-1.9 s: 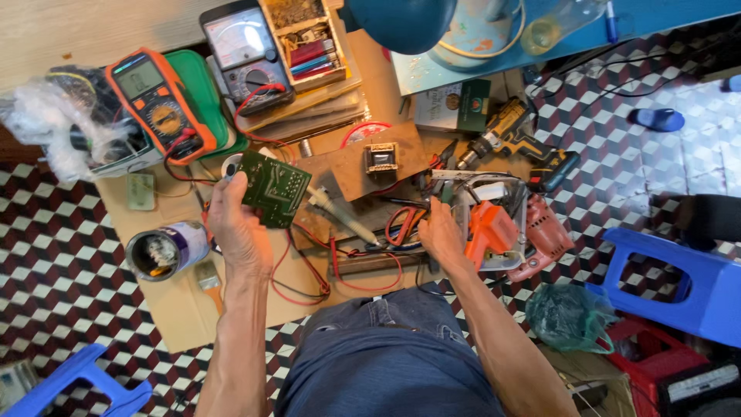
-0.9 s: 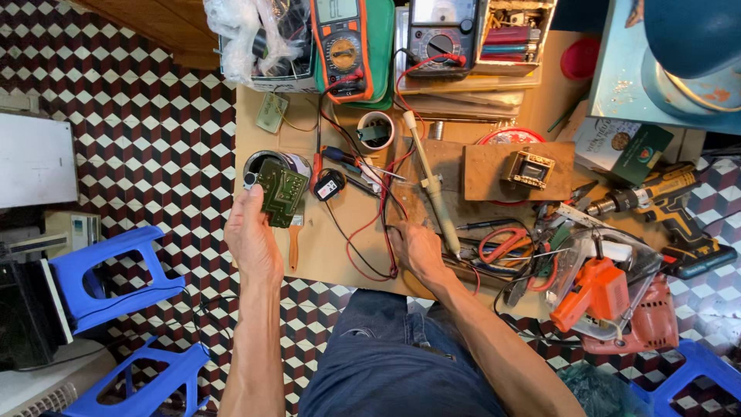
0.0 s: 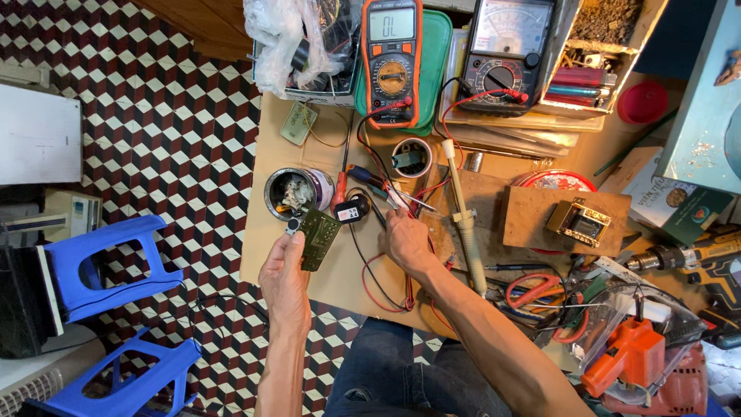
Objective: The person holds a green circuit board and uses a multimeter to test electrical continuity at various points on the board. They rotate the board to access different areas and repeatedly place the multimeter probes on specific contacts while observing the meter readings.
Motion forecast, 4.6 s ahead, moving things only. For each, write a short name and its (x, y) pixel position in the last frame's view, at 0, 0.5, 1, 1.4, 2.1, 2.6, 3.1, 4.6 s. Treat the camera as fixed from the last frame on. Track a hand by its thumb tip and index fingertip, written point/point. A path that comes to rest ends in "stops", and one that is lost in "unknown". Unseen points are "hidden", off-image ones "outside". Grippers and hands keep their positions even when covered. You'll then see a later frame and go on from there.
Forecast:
green circuit board: (317, 239) (331, 232) (344, 234) (380, 238) (505, 261) (561, 280) (615, 248) (637, 170)
black-handled screwdriver: hidden hidden hidden hidden hidden hidden (664, 277) outside
blue-handled screwdriver: (377, 182) (377, 182) (400, 198) (410, 218) hidden hidden (452, 211) (452, 211)
left hand: (297, 237)/(306, 233) (312, 230)/(323, 226) (327, 230)/(336, 225) (364, 230)/(369, 225) (495, 250)/(497, 243) (554, 270)/(552, 257) (613, 259)/(607, 230) (661, 181)/(636, 167)
right hand: (387, 233)/(392, 223) (422, 208)/(424, 202) (420, 238)/(414, 239) (431, 253)/(432, 252) (491, 251)/(484, 240) (730, 357)/(728, 355) (680, 294)/(698, 287) outside

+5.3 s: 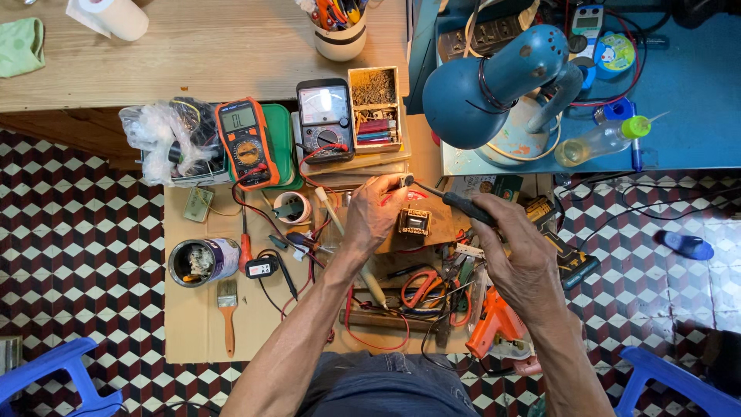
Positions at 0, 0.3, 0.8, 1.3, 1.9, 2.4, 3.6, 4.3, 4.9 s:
green circuit board: (397, 189) (400, 191) (406, 197) (406, 199) (407, 199) (392, 199) (369, 243) (363, 239) (379, 243)
black-handled screwdriver: (459, 203) (459, 205) (461, 208) (458, 210) (460, 217) (479, 270) (436, 251) hidden hidden
left hand: (404, 189)/(403, 184) (407, 192)/(408, 183) (411, 199)/(413, 189) (411, 199)/(412, 191) (410, 202)/(413, 192) (385, 196)/(386, 193) (358, 218)/(362, 216) (347, 217)/(355, 217) (366, 219)/(371, 218)
right hand: (476, 226)/(476, 200) (473, 227)/(477, 201) (460, 217)/(466, 203) (456, 223)/(459, 204) (455, 227)/(469, 203) (491, 258)/(493, 254) (439, 259)/(458, 233) (403, 224)/(431, 210) (415, 229)/(449, 208)

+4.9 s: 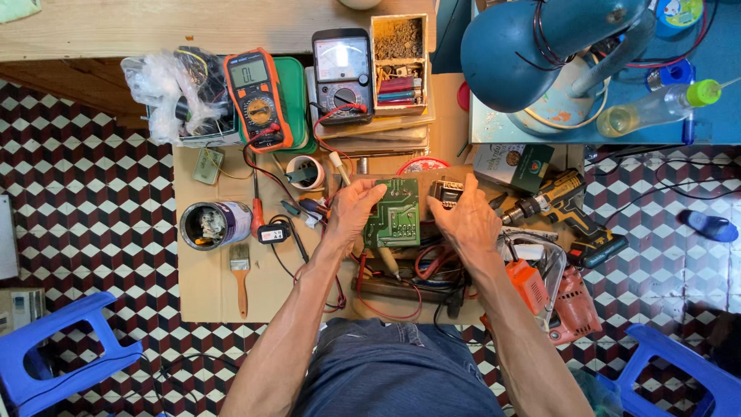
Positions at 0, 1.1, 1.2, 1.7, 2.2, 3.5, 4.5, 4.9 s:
green circuit board: (394, 213) (399, 222) (399, 222) (386, 211) (345, 203) (229, 259) (350, 267) (313, 240)
red multimeter probe: (361, 271) (361, 271) (361, 271) (361, 271) (361, 271) (353, 255) (397, 242) (429, 260)
left hand: (382, 187)/(386, 186) (381, 207)/(391, 200) (383, 209)/(392, 199) (367, 200)/(375, 190) (325, 196)/(329, 188) (201, 256)/(211, 252) (337, 242)/(360, 240) (301, 219)/(318, 215)
right hand: (434, 200)/(471, 178) (465, 251)/(470, 244) (465, 251)/(470, 244) (502, 245)/(503, 236) (518, 248)/(523, 238) (360, 256)/(365, 251) (427, 228)/(423, 229) (440, 252)/(430, 246)

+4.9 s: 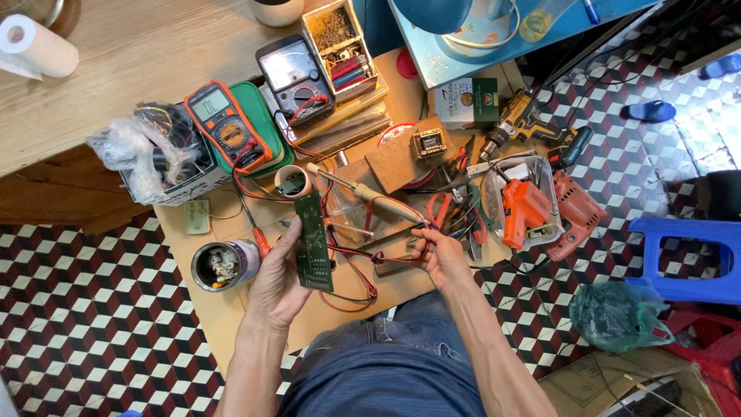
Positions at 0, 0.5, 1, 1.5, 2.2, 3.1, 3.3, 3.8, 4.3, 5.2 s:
green circuit board: (313, 242) (277, 247) (237, 267) (311, 245) (395, 160) (396, 158) (395, 158) (395, 158) (396, 164) (397, 174)
red multimeter probe: (424, 237) (449, 189) (478, 180) (568, 168) (404, 163) (395, 167) (395, 167) (395, 170) (396, 173) (404, 201)
black multimeter probe: hidden hidden hidden (596, 156) (418, 165) (407, 169) (407, 169) (406, 171) (408, 175) (402, 162)
left hand: (295, 226)/(309, 219) (257, 233)/(267, 226) (221, 247)/(238, 243) (295, 229)/(300, 231) (375, 158)/(378, 151) (375, 163)/(380, 158) (379, 160)/(380, 156) (377, 161)/(379, 157) (380, 164)/(380, 166) (384, 176)/(383, 178)
right hand: (430, 229)/(420, 229) (491, 174)/(473, 173) (497, 185)/(487, 178) (577, 181)/(563, 185) (412, 169)/(406, 175) (405, 177)/(399, 176) (406, 178)/(399, 176) (406, 179)/(399, 178) (405, 182)/(399, 183) (398, 153)/(394, 155)

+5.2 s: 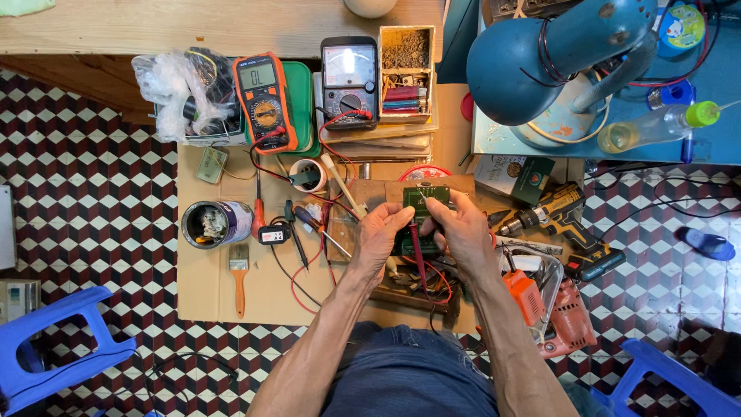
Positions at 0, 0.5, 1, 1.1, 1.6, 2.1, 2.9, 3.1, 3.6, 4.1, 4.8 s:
green circuit board: (424, 213) (422, 215) (412, 208) (413, 210) (413, 211) (415, 214) (413, 215) (412, 214) (407, 217) stops
black multimeter probe: (433, 208) (428, 207) (415, 195) (417, 197) (416, 195) (418, 199) (417, 199) (416, 197) (411, 204) (408, 202) (404, 202)
left hand: (409, 211)/(409, 208) (407, 213)/(408, 210) (399, 205)/(399, 201) (399, 208)/(400, 204) (400, 207)/(400, 202) (402, 210)/(401, 206) (400, 211)/(401, 206) (398, 210)/(400, 205) (393, 216)/(394, 211) (391, 213)/(392, 207) (387, 213)/(389, 208)
right hand: (432, 200)/(429, 195) (429, 200)/(427, 196) (418, 190)/(415, 194) (418, 194)/(416, 196) (420, 193)/(416, 195) (422, 197)/(418, 196) (419, 196)/(417, 199) (419, 195)/(416, 199) (414, 200)/(410, 202) (410, 198)/(407, 196) (404, 200)/(403, 195)

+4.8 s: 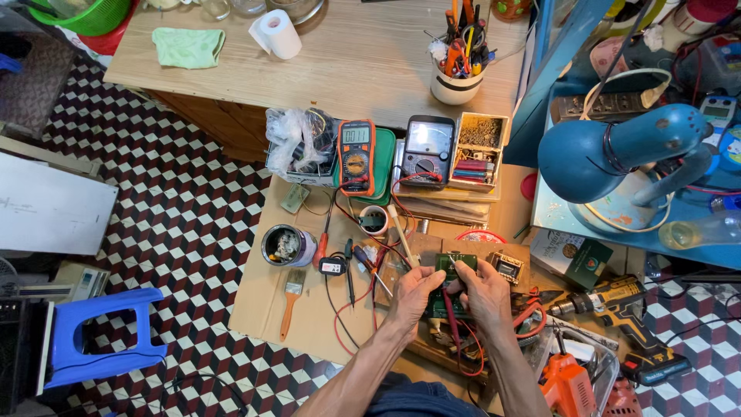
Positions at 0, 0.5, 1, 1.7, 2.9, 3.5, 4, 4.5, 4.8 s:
green circuit board: (453, 280) (453, 281) (454, 283) (455, 285) (462, 296) (460, 296) (459, 298) (456, 295) (451, 296)
red multimeter probe: (449, 313) (449, 313) (451, 316) (450, 317) (454, 330) (453, 331) (455, 330) (452, 330) (449, 333)
black multimeter probe: (457, 268) (458, 268) (459, 270) (460, 274) (471, 289) (468, 286) (468, 286) (463, 283) (461, 287)
left hand: (440, 275)/(441, 273) (441, 274)/(442, 271) (442, 277)/(442, 274) (443, 280)/(444, 278) (447, 293)/(448, 289) (446, 293)/(446, 289) (446, 291)/(446, 289) (444, 289)/(442, 287) (440, 294)/(441, 291)
right hand: (459, 265)/(457, 262) (461, 265)/(460, 261) (462, 265)/(460, 263) (463, 270)/(461, 268) (474, 288)/(468, 279) (473, 285)/(467, 276) (468, 279)/(461, 276) (468, 281)/(461, 274) (464, 285)/(456, 281)

